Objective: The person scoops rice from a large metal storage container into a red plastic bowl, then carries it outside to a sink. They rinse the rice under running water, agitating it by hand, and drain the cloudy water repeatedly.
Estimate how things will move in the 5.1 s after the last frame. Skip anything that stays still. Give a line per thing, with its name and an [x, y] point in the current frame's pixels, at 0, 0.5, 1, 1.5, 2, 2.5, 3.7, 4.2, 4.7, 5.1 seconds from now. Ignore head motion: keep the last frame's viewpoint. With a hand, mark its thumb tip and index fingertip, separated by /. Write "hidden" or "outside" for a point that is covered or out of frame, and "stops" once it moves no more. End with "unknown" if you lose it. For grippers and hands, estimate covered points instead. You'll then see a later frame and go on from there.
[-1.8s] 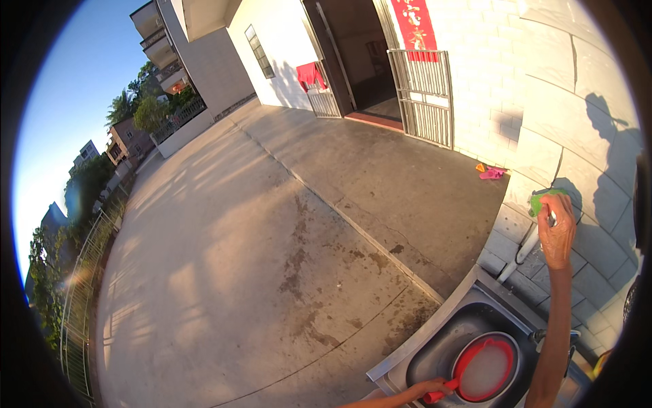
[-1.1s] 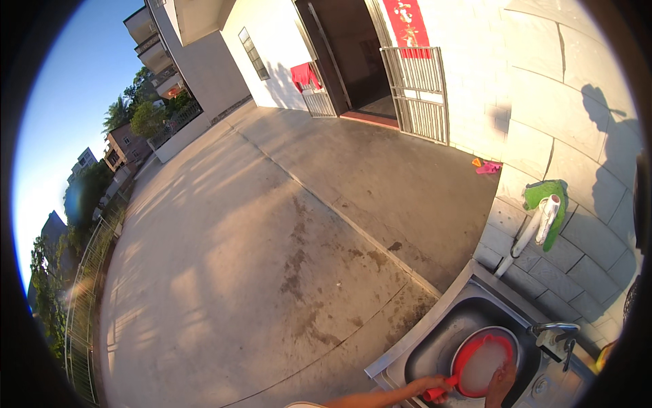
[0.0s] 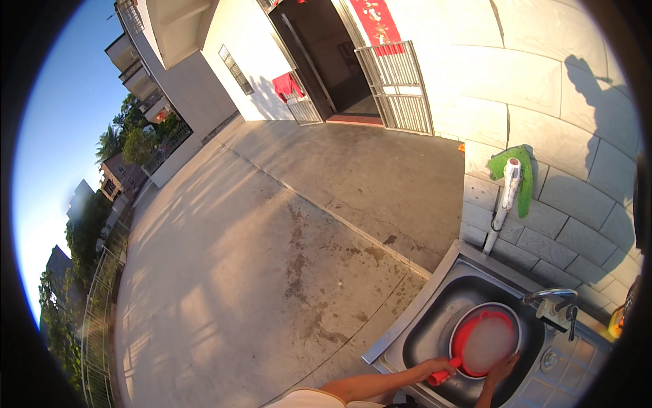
red plastic scoop bowl with handle: [484, 343] [484, 340] [489, 336] [486, 336] [473, 328] [472, 327] [486, 335] [488, 340] [487, 338] [480, 330]
left hand: [456, 371]/[452, 373] [456, 368]/[452, 370] [451, 362]/[448, 360] [444, 358]/[444, 357] [429, 357]/[429, 354] [427, 356]/[427, 353] [447, 355]/[445, 353] [448, 360]/[446, 358] [446, 359]/[447, 360] [437, 354]/[438, 354]

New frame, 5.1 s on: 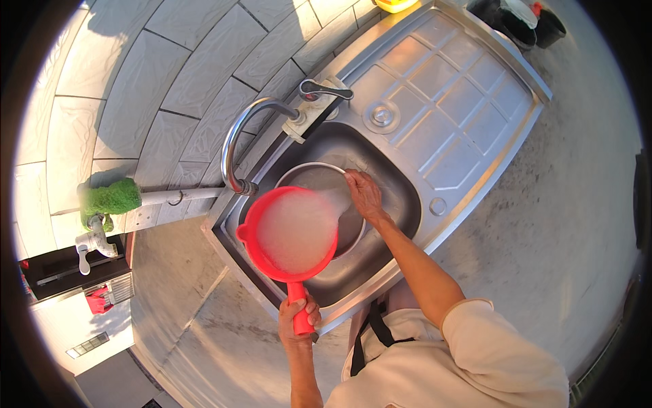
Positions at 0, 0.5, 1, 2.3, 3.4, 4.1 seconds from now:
red plastic scoop bowl with handle: [291, 234] [276, 244] [281, 244] [313, 213] [281, 239] [266, 254]
left hand: [301, 300]/[306, 292] [288, 313]/[293, 305] [292, 315]/[297, 306] [319, 273]/[320, 270] [293, 307]/[298, 299] [281, 324]/[286, 314]

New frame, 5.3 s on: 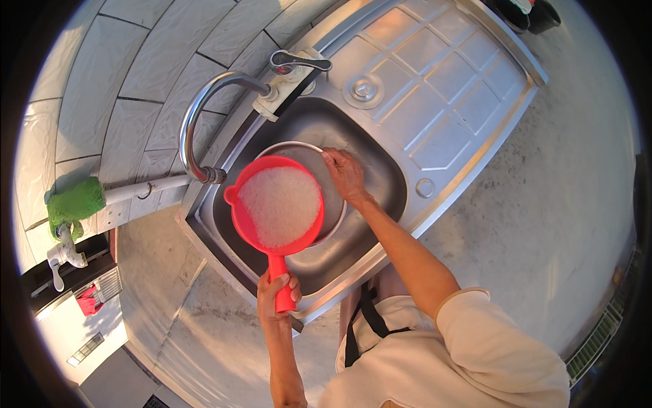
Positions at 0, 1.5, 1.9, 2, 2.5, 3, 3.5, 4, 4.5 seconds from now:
red plastic scoop bowl with handle: [277, 205] [257, 228] [244, 243] [238, 243] [236, 243] [251, 231] [275, 208] [287, 199] [295, 194]
left hand: [286, 275]/[286, 269] [273, 303]/[282, 290] [260, 316]/[269, 303] [258, 317]/[265, 306] [256, 321]/[263, 307] [266, 311]/[273, 296] [278, 278]/[286, 270] [290, 266]/[293, 263] [306, 259]/[308, 255]

